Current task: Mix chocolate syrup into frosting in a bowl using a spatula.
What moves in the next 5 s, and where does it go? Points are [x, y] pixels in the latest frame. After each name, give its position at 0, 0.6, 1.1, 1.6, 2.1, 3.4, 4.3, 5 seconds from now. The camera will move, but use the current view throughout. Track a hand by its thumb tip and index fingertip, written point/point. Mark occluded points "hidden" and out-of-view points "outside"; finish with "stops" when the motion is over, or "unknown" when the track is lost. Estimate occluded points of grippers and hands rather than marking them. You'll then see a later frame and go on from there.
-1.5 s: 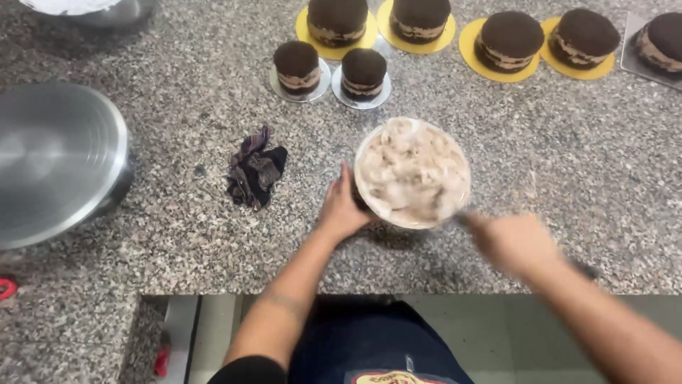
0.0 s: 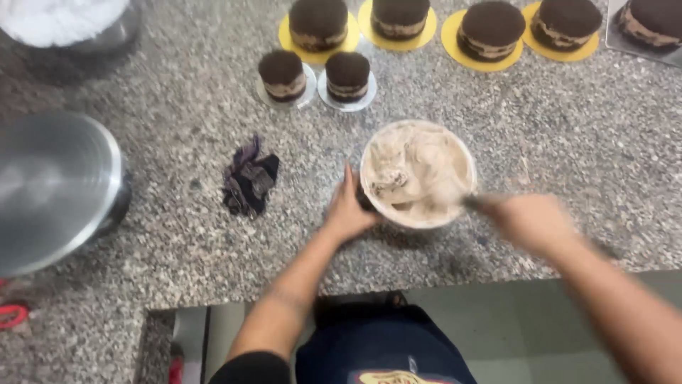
metal spatula with black handle: [501, 211] [498, 218] [527, 214] [458, 237] [491, 219] [475, 235] [490, 230] [511, 208]
left hand: [398, 232]/[361, 168] [392, 238]/[354, 174] [398, 241]/[369, 173] [401, 234]/[368, 171] [396, 230]/[363, 165] [407, 237]/[369, 167] [407, 231]/[380, 167] [400, 235]/[373, 171]
right hand: [477, 222]/[469, 208] [476, 229]/[470, 214] [485, 220]/[476, 204] [462, 233]/[453, 215] [474, 225]/[465, 212] [473, 233]/[458, 212] [477, 229]/[465, 206] [485, 223]/[480, 210]

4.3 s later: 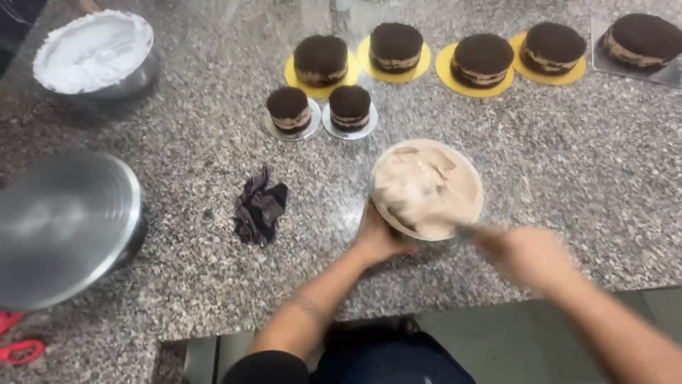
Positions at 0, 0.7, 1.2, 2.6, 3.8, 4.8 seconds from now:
steel bowl of chocolate frosting: [427, 190] [430, 189] [425, 181] [428, 173] stops
metal spatula with black handle: [496, 241] [514, 219] [510, 219] [588, 261] [479, 272] [526, 345]
left hand: [414, 247]/[383, 185] [407, 251]/[376, 190] [408, 227]/[389, 183] [341, 223]/[331, 217] [344, 229]/[338, 218] [341, 232]/[336, 221]
right hand: [483, 241]/[469, 219] [490, 235]/[484, 222] [493, 231]/[493, 217] [592, 283]/[583, 269] [486, 315]/[483, 288] [541, 367]/[532, 346]

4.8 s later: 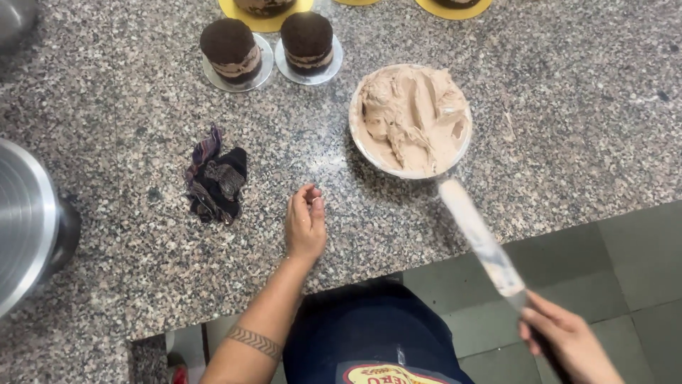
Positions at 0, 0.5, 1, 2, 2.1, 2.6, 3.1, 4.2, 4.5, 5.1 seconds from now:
steel bowl of chocolate frosting: [410, 122] [410, 122] [397, 129] [369, 142] stops
metal spatula with black handle: [511, 290] [483, 225] [519, 198] [500, 172] [493, 174] [468, 196] [486, 155] [472, 161] stops
dark purple cloth: [216, 177] [216, 177] [216, 177] [216, 177] [216, 177] [216, 177] [216, 177] [560, 159] [511, 109] [530, 167]
left hand: [319, 200]/[311, 187] [334, 182]/[347, 169] [308, 167]/[344, 155] [266, 179]/[289, 160] [273, 186]/[294, 166] [272, 200]/[294, 178] [257, 190]/[235, 165] [427, 271]/[423, 239] [369, 342]/[370, 318] [322, 328]/[316, 331]
right hand: [527, 310]/[517, 289] [500, 269]/[495, 240] [536, 236]/[526, 208] [521, 195]/[512, 172] [511, 198]/[501, 175] [494, 221]/[473, 197] [524, 166]/[499, 159] [573, 167]/[564, 146] [505, 120]/[508, 99] [562, 166]/[560, 157]

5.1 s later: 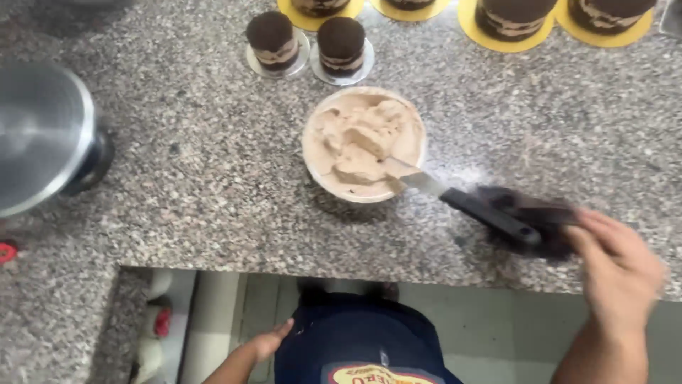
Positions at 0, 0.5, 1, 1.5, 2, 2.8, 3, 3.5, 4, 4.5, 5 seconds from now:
steel bowl of chocolate frosting: [364, 145] [364, 145] [359, 153] [352, 177] [343, 173] [339, 184] [343, 178] [336, 166] stops
dark purple cloth: [527, 222] [441, 217] [468, 227] [463, 217] [448, 219] [448, 218] [446, 222] [433, 225] [442, 215] [430, 258] [408, 243]
left hand: [292, 320]/[289, 323] [290, 175]/[305, 189] [310, 161]/[320, 167] [292, 187]/[315, 205] [332, 231]/[347, 228] [284, 183]/[294, 173] [303, 213]/[310, 202] [295, 226]/[316, 233] [330, 293]/[341, 297] [321, 309]/[329, 312] [301, 306]/[286, 317]
right hand: [555, 227]/[556, 218] [433, 190]/[435, 180] [409, 207]/[401, 190] [416, 209]/[406, 197] [394, 229]/[386, 217] [400, 227]/[389, 213] [389, 237]/[380, 224] [456, 230]/[459, 226] [464, 228]/[469, 221] [423, 249]/[423, 245] [392, 237]/[394, 215]

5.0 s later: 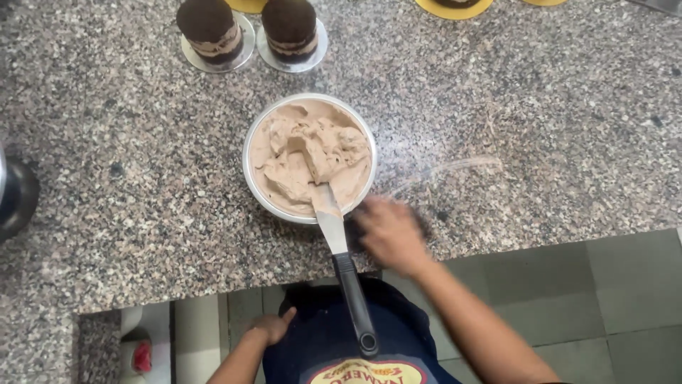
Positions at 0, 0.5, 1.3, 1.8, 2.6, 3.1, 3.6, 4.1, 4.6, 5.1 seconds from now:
dark purple cloth: [389, 226] [395, 228] [508, 172] [500, 149] [448, 201] [417, 206] [425, 211] [407, 204] [437, 178] [415, 246]
left hand: [293, 311]/[278, 325] [286, 316]/[280, 306] [282, 314]/[279, 318] unknown
right hand: [378, 226]/[376, 204] [379, 216]/[374, 210] [511, 159]/[517, 149] [494, 137]/[495, 122] [456, 189]/[455, 179] [379, 169]/[372, 155] [378, 190]/[363, 177] [431, 196]/[435, 189] [449, 179]/[455, 164] [409, 260]/[406, 236]

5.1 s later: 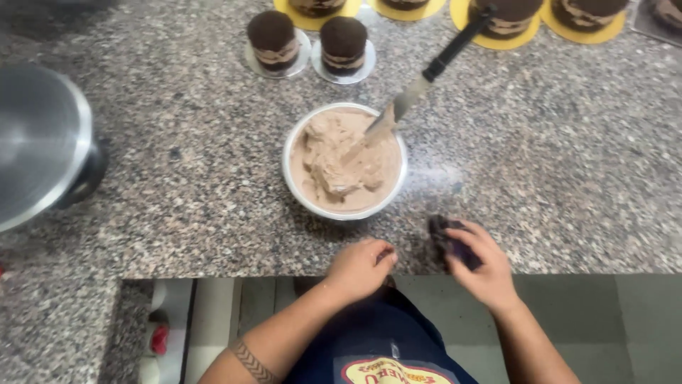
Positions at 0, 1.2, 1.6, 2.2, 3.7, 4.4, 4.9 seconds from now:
steel bowl of chocolate frosting: [344, 162] [344, 162] [344, 162] [344, 162] [384, 156] [400, 161] [412, 145]
metal spatula with black handle: [427, 77] [427, 77] [427, 77] [439, 87] [450, 214] [447, 229] [464, 206]
dark purple cloth: [452, 244] [451, 217] hidden hidden [574, 182] stops
left hand: [397, 257]/[394, 251] [323, 342]/[329, 329] [283, 345]/[278, 346] [290, 329]/[291, 320] [356, 205]/[324, 143] [375, 214]/[350, 154] [373, 201]/[343, 142]
right hand: [444, 258]/[442, 235] [439, 219]/[430, 202] [573, 170]/[583, 151] [425, 101]/[398, 107] [438, 216]/[434, 199] [434, 224]/[434, 218] [453, 214]/[451, 205]

